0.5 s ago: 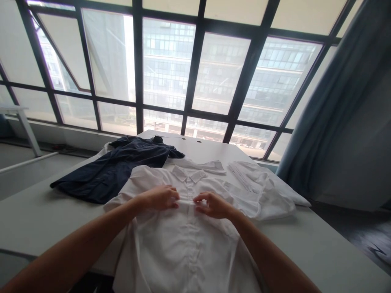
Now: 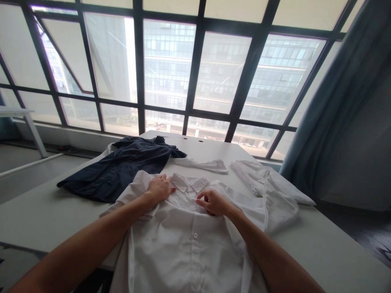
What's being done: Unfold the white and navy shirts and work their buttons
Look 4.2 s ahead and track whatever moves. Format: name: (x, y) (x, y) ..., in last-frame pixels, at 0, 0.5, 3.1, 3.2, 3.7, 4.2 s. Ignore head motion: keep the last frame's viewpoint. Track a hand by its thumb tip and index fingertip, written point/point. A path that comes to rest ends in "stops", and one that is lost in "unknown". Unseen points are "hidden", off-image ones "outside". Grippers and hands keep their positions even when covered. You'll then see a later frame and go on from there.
white button-up shirt: (191, 236) (191, 236) (186, 228) (187, 239) (186, 245) (187, 245)
left hand: (174, 186)/(171, 179) (176, 189)/(182, 184) (186, 196)/(188, 182) (187, 202)/(189, 193) (186, 201)/(187, 192) (191, 199)/(190, 201)
right hand: (197, 201)/(197, 203) (202, 187)/(202, 182) unknown

